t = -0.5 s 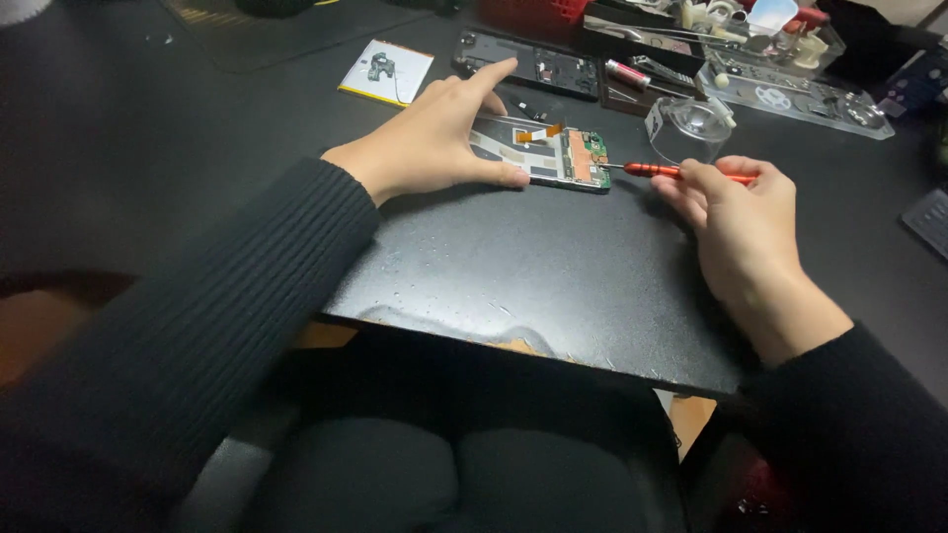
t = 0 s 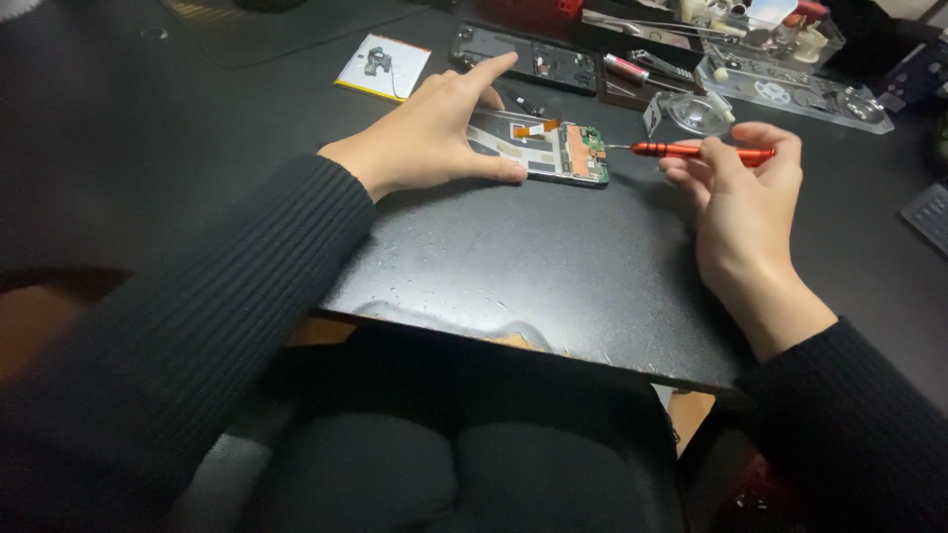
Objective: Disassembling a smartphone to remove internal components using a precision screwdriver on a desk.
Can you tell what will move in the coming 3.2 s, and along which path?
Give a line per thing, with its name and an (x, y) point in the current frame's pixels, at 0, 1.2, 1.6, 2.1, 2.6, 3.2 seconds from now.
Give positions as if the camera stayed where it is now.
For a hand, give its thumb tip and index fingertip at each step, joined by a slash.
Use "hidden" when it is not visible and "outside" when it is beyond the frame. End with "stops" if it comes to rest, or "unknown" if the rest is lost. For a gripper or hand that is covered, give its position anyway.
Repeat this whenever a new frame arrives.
red precision screwdriver: (693, 151) (663, 148) (656, 149) (590, 203) (580, 220) (616, 188)
right hand: (707, 140)/(741, 133) (670, 129)/(717, 118) (656, 133)/(702, 120) (575, 199)/(562, 196) (571, 218)/(548, 201) (593, 182)/(581, 170)

